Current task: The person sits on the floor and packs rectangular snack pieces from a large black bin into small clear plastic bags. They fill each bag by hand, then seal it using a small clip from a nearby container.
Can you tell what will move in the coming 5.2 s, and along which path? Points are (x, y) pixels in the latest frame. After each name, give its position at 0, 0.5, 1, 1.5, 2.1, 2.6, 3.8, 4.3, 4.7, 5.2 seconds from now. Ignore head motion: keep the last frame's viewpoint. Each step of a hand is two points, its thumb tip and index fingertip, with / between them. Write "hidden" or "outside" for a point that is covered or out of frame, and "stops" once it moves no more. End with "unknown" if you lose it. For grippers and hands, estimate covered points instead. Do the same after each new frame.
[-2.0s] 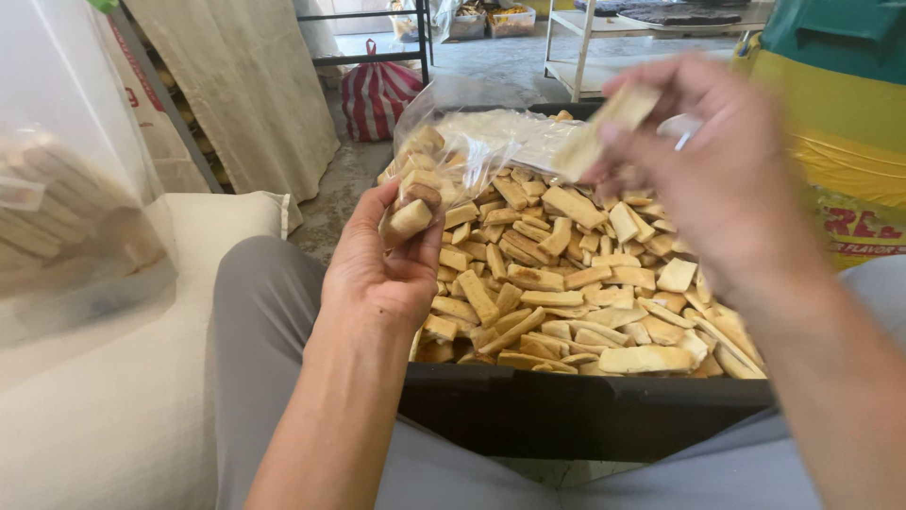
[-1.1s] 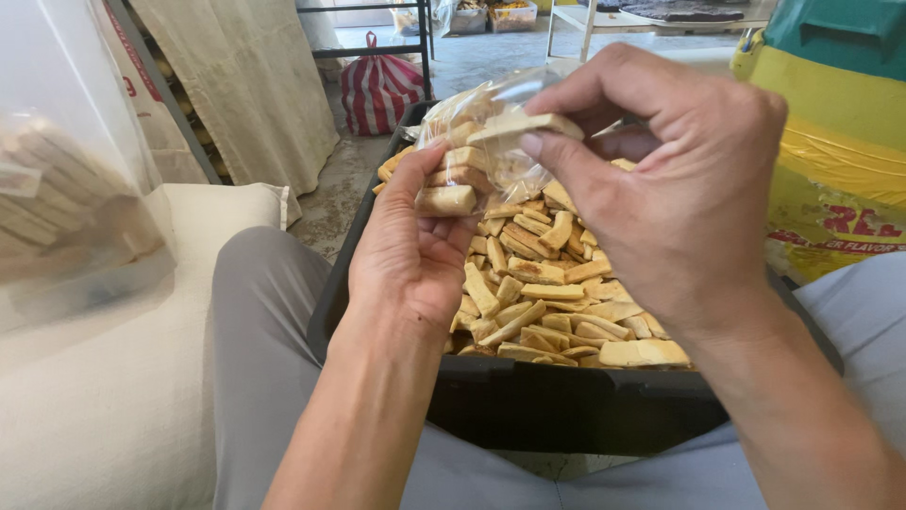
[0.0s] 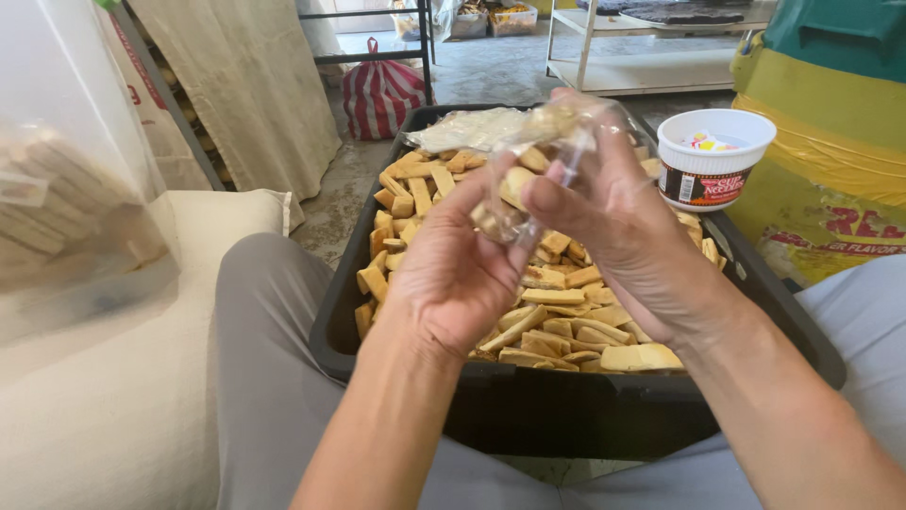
clear plastic snack bag: (541, 170) (586, 178) (592, 191) (570, 195) (569, 204) (556, 185) (529, 201) (486, 195) (485, 205) (493, 201)
left hand: (491, 163)/(508, 167) (531, 180)/(552, 172) (538, 197)/(548, 171) (514, 179)/(532, 187) (513, 157)/(535, 163) (542, 146)/(542, 136) (458, 164)/(484, 181) (430, 179)/(452, 183) (431, 186)/(456, 189) (446, 184)/(475, 192)
right hand: (544, 202)/(552, 93) (560, 211)/(571, 107) (574, 210)/(573, 124) (592, 174)/(598, 136) (605, 137)/(621, 136) (585, 169)/(574, 139) (664, 97)/(657, 115) (664, 103)/(653, 125) (676, 142)/(671, 132) (696, 29)/(690, 22)

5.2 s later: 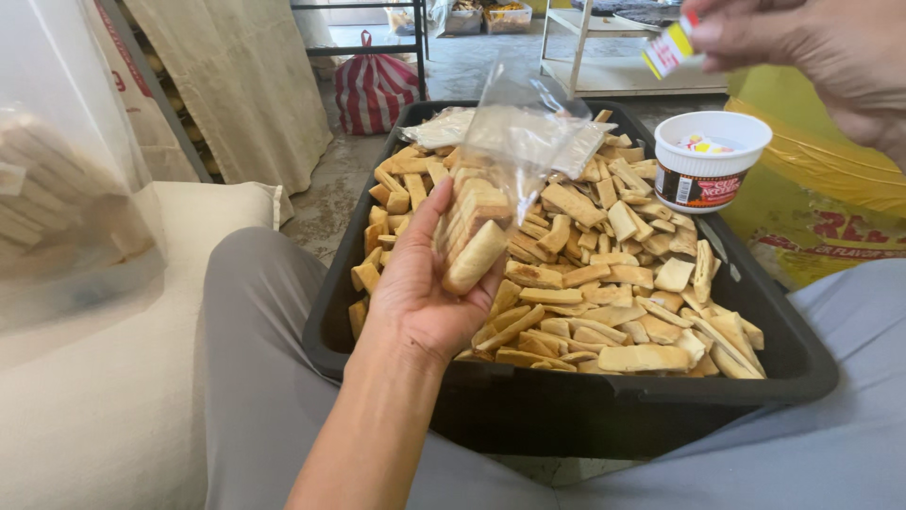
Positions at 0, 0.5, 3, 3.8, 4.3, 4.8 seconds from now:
clear plastic snack bag: (488, 198) (544, 201) hidden hidden hidden hidden
clear plastic snack bag: hidden hidden (514, 138) (516, 256) (520, 261) (594, 245)
small colorful label: (670, 47) (526, 188) hidden hidden hidden hidden
left hand: (441, 181)/(471, 189) (490, 172)/(523, 186) outside (439, 178)/(445, 177) (493, 185)/(493, 231) (532, 166)/(565, 211)
right hand: (694, 31)/(688, 24) (562, 180)/(543, 152) (525, 161)/(530, 154) (575, 207)/(550, 213) (561, 183)/(564, 198) (620, 148)/(600, 182)

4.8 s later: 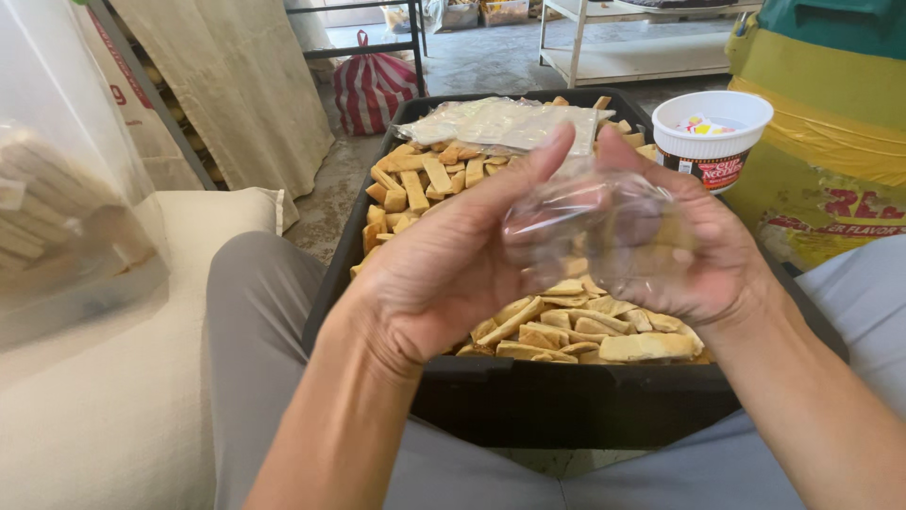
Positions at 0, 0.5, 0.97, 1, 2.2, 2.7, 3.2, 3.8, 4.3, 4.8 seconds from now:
clear plastic snack bag: (595, 234) (612, 261) (584, 344) (576, 288) (405, 196) (469, 209) (511, 183) (509, 171) (445, 172) (478, 156)
rectangular snack piece: hidden hidden hidden hidden (509, 225) hidden hidden (480, 225) (421, 229) (446, 218)
rectangular snack piece: hidden hidden hidden hidden hidden hidden hidden hidden (570, 189) (545, 128)
left hand: (527, 157)/(562, 201) (549, 185)/(575, 303) (490, 156)/(529, 253) (476, 140)/(534, 214) (389, 226)/(396, 201) (415, 225)/(482, 201) (449, 199)/(498, 189) (438, 201)/(469, 202) (378, 214)/(410, 212) (403, 206)/(434, 200)
right hand: (618, 134)/(598, 170) (626, 163)/(643, 233) (651, 286)/(659, 348) (647, 261)/(650, 324) (537, 224)/(526, 204) (475, 288)/(453, 243) (499, 253)/(489, 216) (490, 247)/(510, 216) (587, 203)/(586, 177) (589, 111)/(601, 106)

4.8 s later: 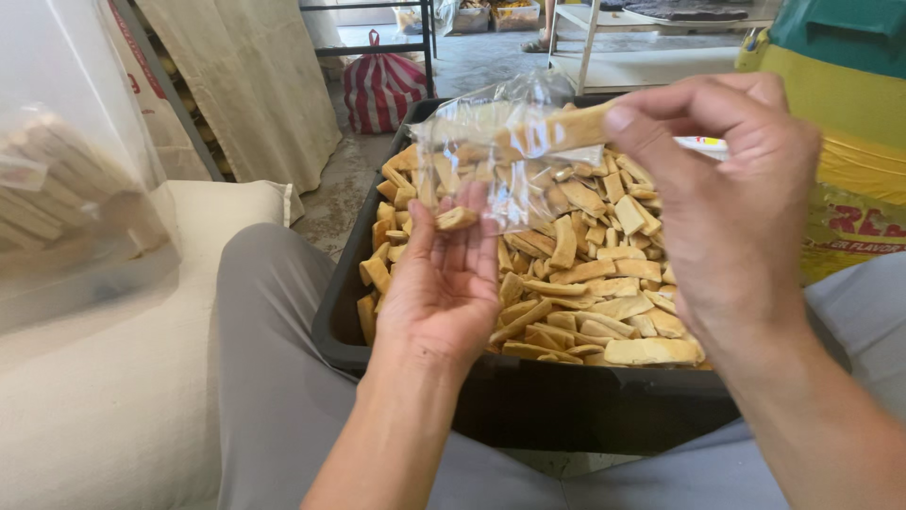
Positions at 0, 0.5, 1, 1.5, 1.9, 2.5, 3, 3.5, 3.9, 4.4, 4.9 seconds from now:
clear plastic snack bag: (488, 159) (535, 182) (392, 163) (411, 165) (499, 159) (415, 168) (442, 172) (447, 179) (523, 148) (538, 167) (549, 164)
rectangular snack piece: (454, 218) (483, 224) (368, 224) (388, 223) (467, 214) (391, 226) (416, 233) (417, 239) (494, 218) (492, 233) (495, 235)
rectangular snack piece: (559, 133) (503, 203) (374, 201) (391, 202) (473, 193) (400, 205) (424, 212) (427, 217) (508, 197) (513, 213) (518, 216)
rectangular snack piece: (483, 287) (483, 287) (483, 287) (543, 192) (528, 129) (391, 188) (416, 194) (419, 200) (494, 175) (492, 186) (502, 187)
rectangular snack piece: (563, 241) (563, 241) (563, 241) (563, 241) (563, 241) (563, 241) (562, 256) (580, 204) (503, 142) (493, 158) (502, 156)
left hand: (412, 204)/(443, 200) (462, 191)/(481, 196) (331, 209)/(356, 215) (351, 209)/(375, 211) (435, 199)/(454, 206) (367, 202)/(374, 207) (389, 200)/(402, 203) (393, 203)/(403, 209) (472, 180)/(490, 177) (476, 186)/(486, 182) (476, 189)/(489, 182)
right hand: (603, 118)/(615, 114) (542, 209)/(534, 168) (484, 285)/(521, 288) (579, 175)/(579, 164) (576, 135)/(599, 120) (611, 172)/(603, 160) (564, 241)/(580, 243) (593, 197)/(596, 170) (527, 140)/(549, 95) (533, 177)/(523, 148) (548, 172)/(532, 148)

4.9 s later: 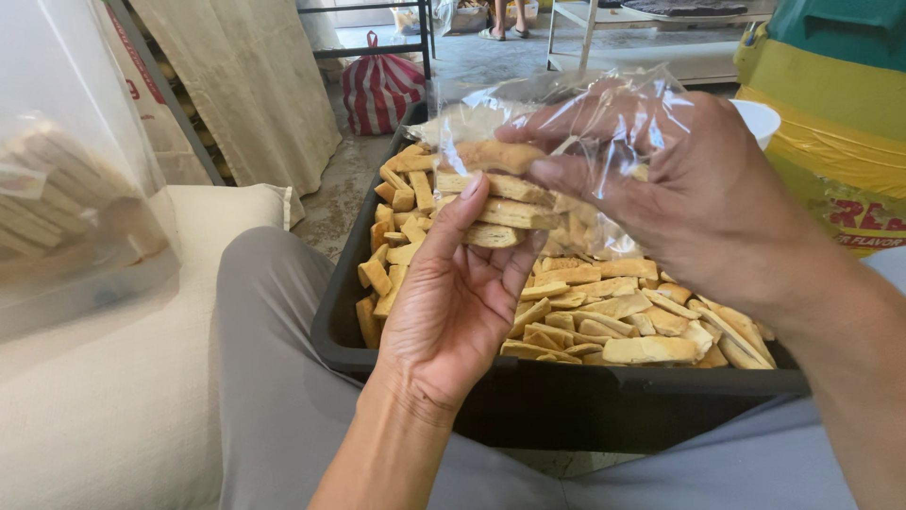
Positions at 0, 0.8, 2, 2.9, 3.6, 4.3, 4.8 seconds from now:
clear plastic snack bag: (545, 163) (430, 163) (445, 179) (523, 175) (405, 168) (472, 179) (503, 166)
rectangular snack piece: (493, 235) (407, 234) (420, 247) (487, 247) (396, 244) (445, 254) (484, 251)
rectangular snack piece: (515, 215) (421, 211) (428, 225) (502, 227) (399, 221) (449, 233) (494, 228)
rectangular snack piece: (498, 187) (413, 193) (423, 208) (495, 205) (393, 203) (444, 214) (488, 205)
rectangular snack piece: (495, 157) (395, 173) (407, 188) (488, 183) (376, 186) (429, 194) (475, 183)
rectangular snack piece: hidden hidden (594, 232) (470, 160) (371, 163) (416, 173) (473, 157)
rectangular snack piece: hidden hidden hidden hidden hidden (568, 90) (441, 141)
left hand: (472, 189)/(486, 182) (366, 185)/(389, 180) (383, 204)/(400, 197) (456, 188)/(469, 189) (340, 190)/(367, 181) (397, 199)/(414, 189) (431, 184)/(459, 174)
right hand: (544, 172)/(528, 147) (618, 69)/(605, 40) (594, 233)/(594, 216) (524, 144)/(512, 119) (528, 252)/(542, 223) (597, 98)/(626, 63) (492, 134)/(494, 117)

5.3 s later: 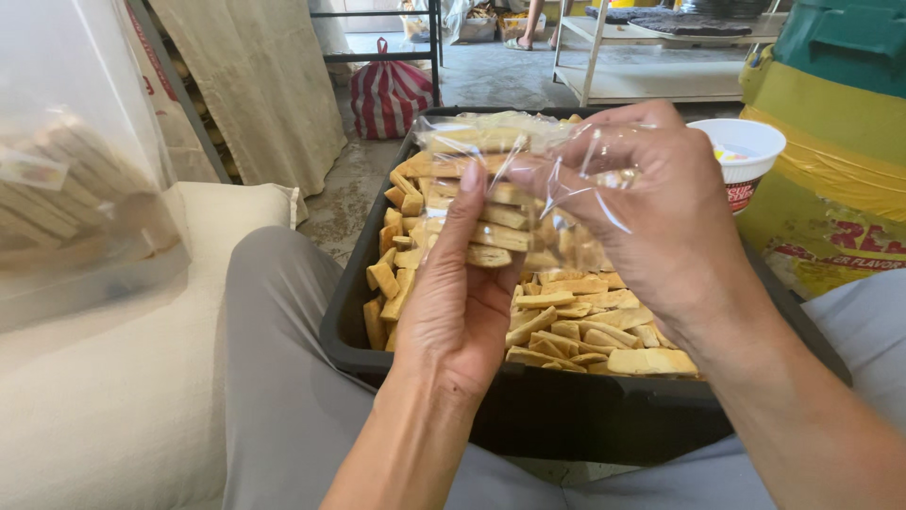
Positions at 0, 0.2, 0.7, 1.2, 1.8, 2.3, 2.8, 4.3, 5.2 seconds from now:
clear plastic snack bag: (517, 187) (522, 184) (433, 163) (416, 174) (479, 184) (536, 169) (525, 181) (595, 219) (598, 222)
rectangular snack piece: (487, 255) (494, 248) (403, 228) (386, 245) (440, 252) (494, 241) (489, 248) (537, 283) (537, 294)
rectangular snack piece: (498, 237) (507, 228) (412, 207) (396, 224) (452, 231) (515, 219) (505, 227) (556, 265) (549, 279)
rectangular snack piece: (498, 215) (507, 208) (412, 187) (395, 205) (452, 214) (515, 199) (505, 206) (564, 246) (557, 255)
rectangular snack piece: (498, 193) (510, 187) (405, 166) (384, 186) (444, 194) (514, 173) (503, 183) (562, 221) (554, 225)
rectangular snack piece: (460, 167) (489, 147) (373, 139) (369, 163) (434, 170) (499, 136) (490, 146) (563, 183) (573, 174)
rectangular snack piece: (471, 140) (496, 123) (377, 114) (361, 149) (420, 160) (496, 115) (488, 123) (557, 160) (571, 146)
rectangular snack piece: hidden hidden hidden hidden (626, 115) (579, 142) (537, 161) (581, 205) (564, 198)
left hand: (468, 178)/(483, 175) (473, 175)/(485, 168) (380, 160)/(389, 163) (360, 181)/(360, 185) (420, 189)/(425, 188) (485, 163)/(488, 161) (476, 176)/(486, 169) (536, 211)/(542, 206) (519, 175)/(528, 173)
right hand: (523, 178)/(543, 172) (546, 170)/(552, 171) (590, 138)/(586, 131) (502, 273)/(529, 281) (647, 111)/(670, 77) (611, 150)/(623, 126) (568, 188)/(584, 180) (620, 195)/(556, 140) (568, 210)/(537, 166)

